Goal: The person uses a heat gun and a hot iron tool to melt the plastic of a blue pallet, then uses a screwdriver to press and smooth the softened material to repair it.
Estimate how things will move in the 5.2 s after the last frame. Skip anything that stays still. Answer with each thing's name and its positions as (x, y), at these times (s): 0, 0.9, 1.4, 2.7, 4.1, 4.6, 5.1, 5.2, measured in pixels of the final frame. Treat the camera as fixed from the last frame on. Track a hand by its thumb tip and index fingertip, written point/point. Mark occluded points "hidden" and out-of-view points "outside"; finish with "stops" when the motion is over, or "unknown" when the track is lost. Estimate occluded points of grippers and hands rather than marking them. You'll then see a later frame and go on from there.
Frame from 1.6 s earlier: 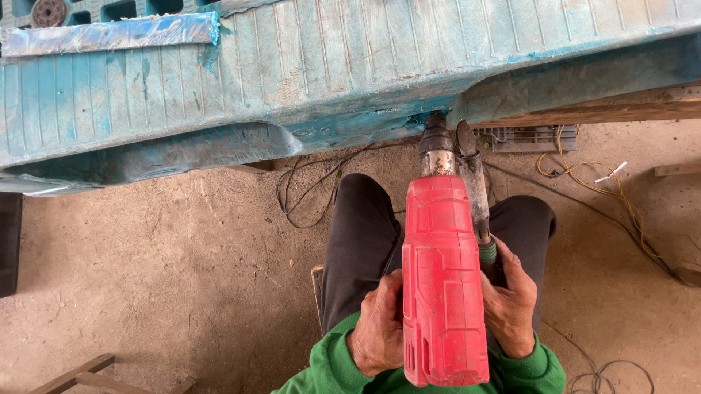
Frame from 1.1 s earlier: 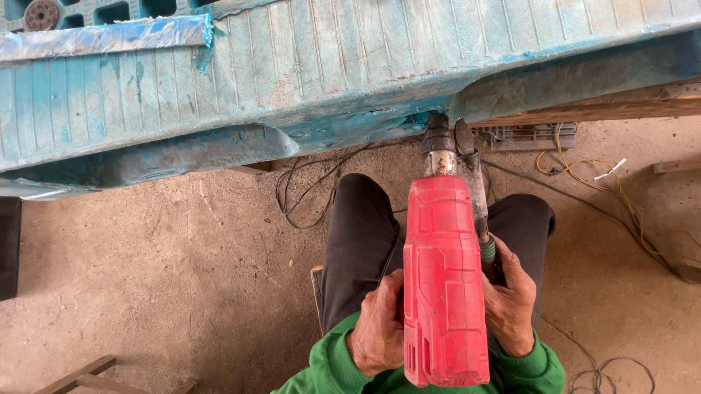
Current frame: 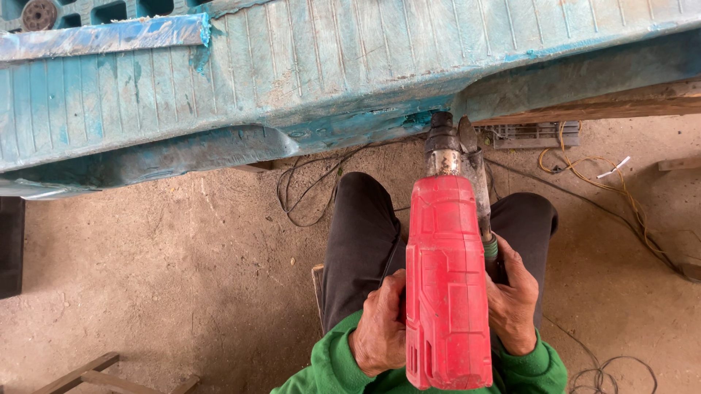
red heat gun: (446, 264) (436, 264) (430, 265) (433, 268) (427, 268) (429, 268) (439, 267) (439, 267)
left hand: (445, 322)/(421, 273) (447, 327)/(413, 272) (447, 328)/(415, 278) (447, 333)/(414, 272) (441, 327)/(407, 268) (442, 326)/(411, 269) (453, 333)/(417, 268) (456, 340)/(421, 269)

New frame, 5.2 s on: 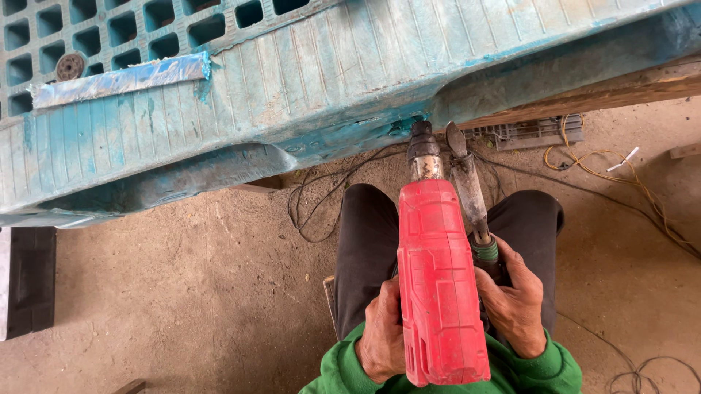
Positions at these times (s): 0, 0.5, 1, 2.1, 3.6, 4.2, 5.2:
red heat gun: (437, 266) (437, 264) (431, 262) (436, 264) (426, 271) (427, 272) outside
soldering iron with green and black handle: (473, 205) (473, 206) (472, 206) (472, 206) (471, 208) (473, 207) outside
left hand: (460, 337)/(420, 269) (460, 333)/(419, 267) (456, 337)/(414, 269) (459, 338)/(416, 270) (457, 337)/(412, 282) (455, 339)/(416, 278) outside
right hand: (470, 267)/(487, 235) (469, 268)/(484, 235) (469, 268)/(485, 235) (468, 266)/(484, 234) (468, 274)/(485, 240) (465, 271)/(485, 238) outside

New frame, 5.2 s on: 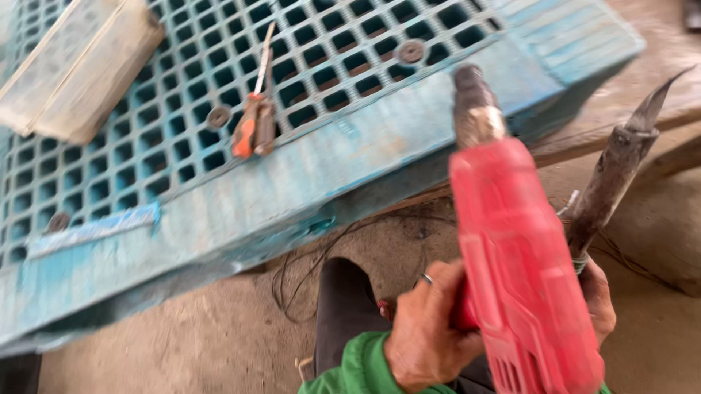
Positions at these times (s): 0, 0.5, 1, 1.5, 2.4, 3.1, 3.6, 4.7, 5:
red heat gun: (513, 241) (251, 125) (248, 109) (255, 112) (171, 179) stops
soldering iron with green and black handle: (601, 194) (373, 128) (336, 119) (342, 144) (349, 144) (425, 296) (421, 293) (412, 288) (401, 287)
screwdriver with amber handle: (266, 112) (266, 112) (266, 112) (266, 112) hidden (317, 328) (317, 320) (326, 313) (326, 303)
left hand: (501, 332)/(470, 257) (238, 241)/(183, 201) (214, 179)/(181, 160) (218, 189)/(156, 135) (308, 145)/(305, 137) (322, 340)/(324, 324) (328, 331)/(326, 323) (335, 312)/(337, 316) (337, 306)/(341, 310)
right hand: (593, 272)/(567, 248) (385, 234)/(383, 191) (357, 219)/(357, 167) (334, 182)/(339, 136) (342, 180)/(351, 137) (433, 362)/(437, 318) (431, 359)/(436, 314) (424, 353)/(428, 309) (416, 353)/(419, 308)

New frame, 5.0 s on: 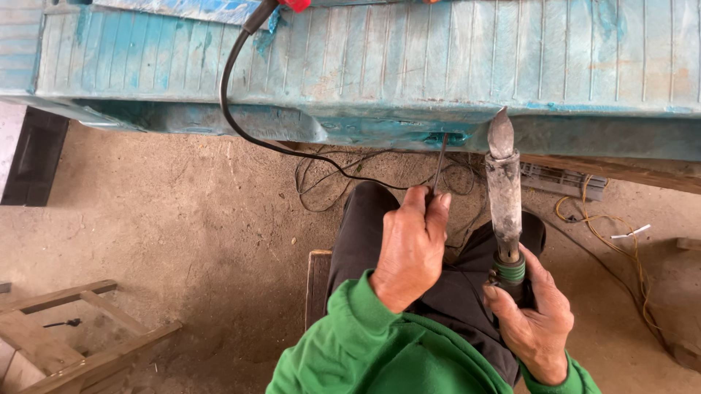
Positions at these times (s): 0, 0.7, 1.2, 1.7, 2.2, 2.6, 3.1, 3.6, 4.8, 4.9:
soldering iron with green and black handle: (506, 220) (479, 205) (459, 198) (451, 194) (456, 199) (455, 198) (457, 204) (477, 216) (534, 241) (537, 243)
screwdriver with amber handle: (432, 194) (390, 188) (378, 185) (381, 182) (384, 181) (380, 179) (392, 176) (418, 184) stops
left hand: (447, 202)/(442, 209) (402, 197)/(395, 184) (389, 196)/(385, 180) (391, 196)/(385, 178) (393, 195)/(389, 176) (388, 188)/(382, 170) (402, 184)/(397, 173) (430, 191)/(441, 212) (418, 175)/(445, 195) (421, 178)/(448, 197)
right hand: (487, 286)/(515, 248) (460, 261)/(489, 225) (437, 251)/(470, 215) (432, 252)/(466, 216) (435, 252)/(471, 217) (434, 252)/(469, 218) (436, 257)/(471, 221) (457, 273)/(495, 236) (499, 312)/(528, 275) (502, 311)/(531, 273)

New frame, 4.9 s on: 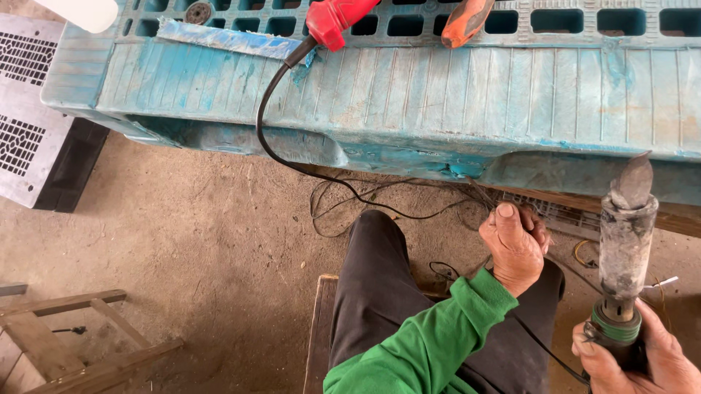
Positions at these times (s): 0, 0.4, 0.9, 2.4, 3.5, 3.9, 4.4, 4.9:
soldering iron with green and black handle: (623, 276) (600, 271) (585, 273) (546, 261) (527, 250) (540, 250) (540, 241) (560, 255)
screwdriver with amber handle: (495, 210) (503, 216) (498, 227) (442, 223) (507, 97) (506, 95) (526, 87) (504, 90)
left hand: (502, 206)/(523, 226) (515, 211)/(535, 232) (513, 229)/(524, 258) (477, 234)/(467, 206) (549, 110)/(545, 82) (548, 109)/(545, 80) (530, 116)/(534, 80) (526, 119)/(524, 81)
right hand: (588, 346)/(617, 307) (576, 330)/(615, 297) (558, 334)/(601, 300) (543, 318)/(579, 286) (529, 307)/(564, 268) (549, 304)/(583, 263) (544, 301)/(569, 260) (571, 312)/(597, 279)

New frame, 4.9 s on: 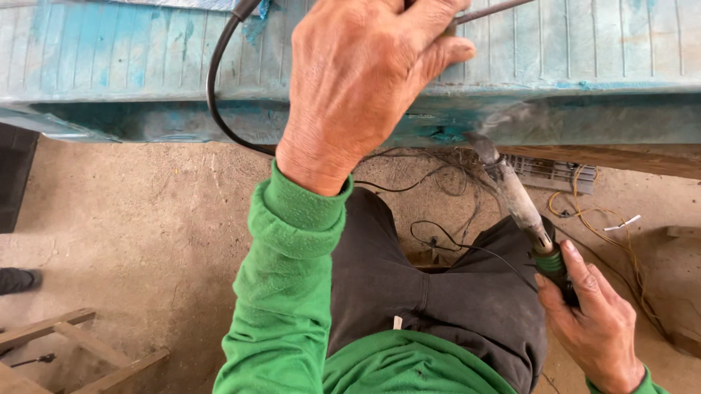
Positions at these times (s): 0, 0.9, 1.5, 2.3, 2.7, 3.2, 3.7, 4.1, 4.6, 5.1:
soldering iron with green and black handle: (528, 219) (513, 213) (517, 208) (510, 216) (479, 219) (472, 216) (476, 209) (487, 214) (506, 206) (510, 203)
screwdriver with amber handle: (449, 24) (446, 18) (450, 8) (443, 8) (396, 23) stops
left hand: (466, 51)/outside (469, 45)/outside (473, 37)/outside (481, 45)/outside (439, 235)/(439, 241) (490, 274)/(509, 265) (498, 268)/(513, 262) (509, 272)/(530, 257) (525, 261)/(546, 246) (528, 254)/(549, 241)
right hand: (541, 280)/(568, 242) (527, 274)/(557, 226) (531, 278)/(564, 228) (517, 285)/(545, 238) (493, 281)/(514, 242) (496, 289)/(511, 244) (499, 282)/(515, 238) (510, 286)/(527, 241) (528, 275)/(548, 234) (533, 273)/(551, 226)

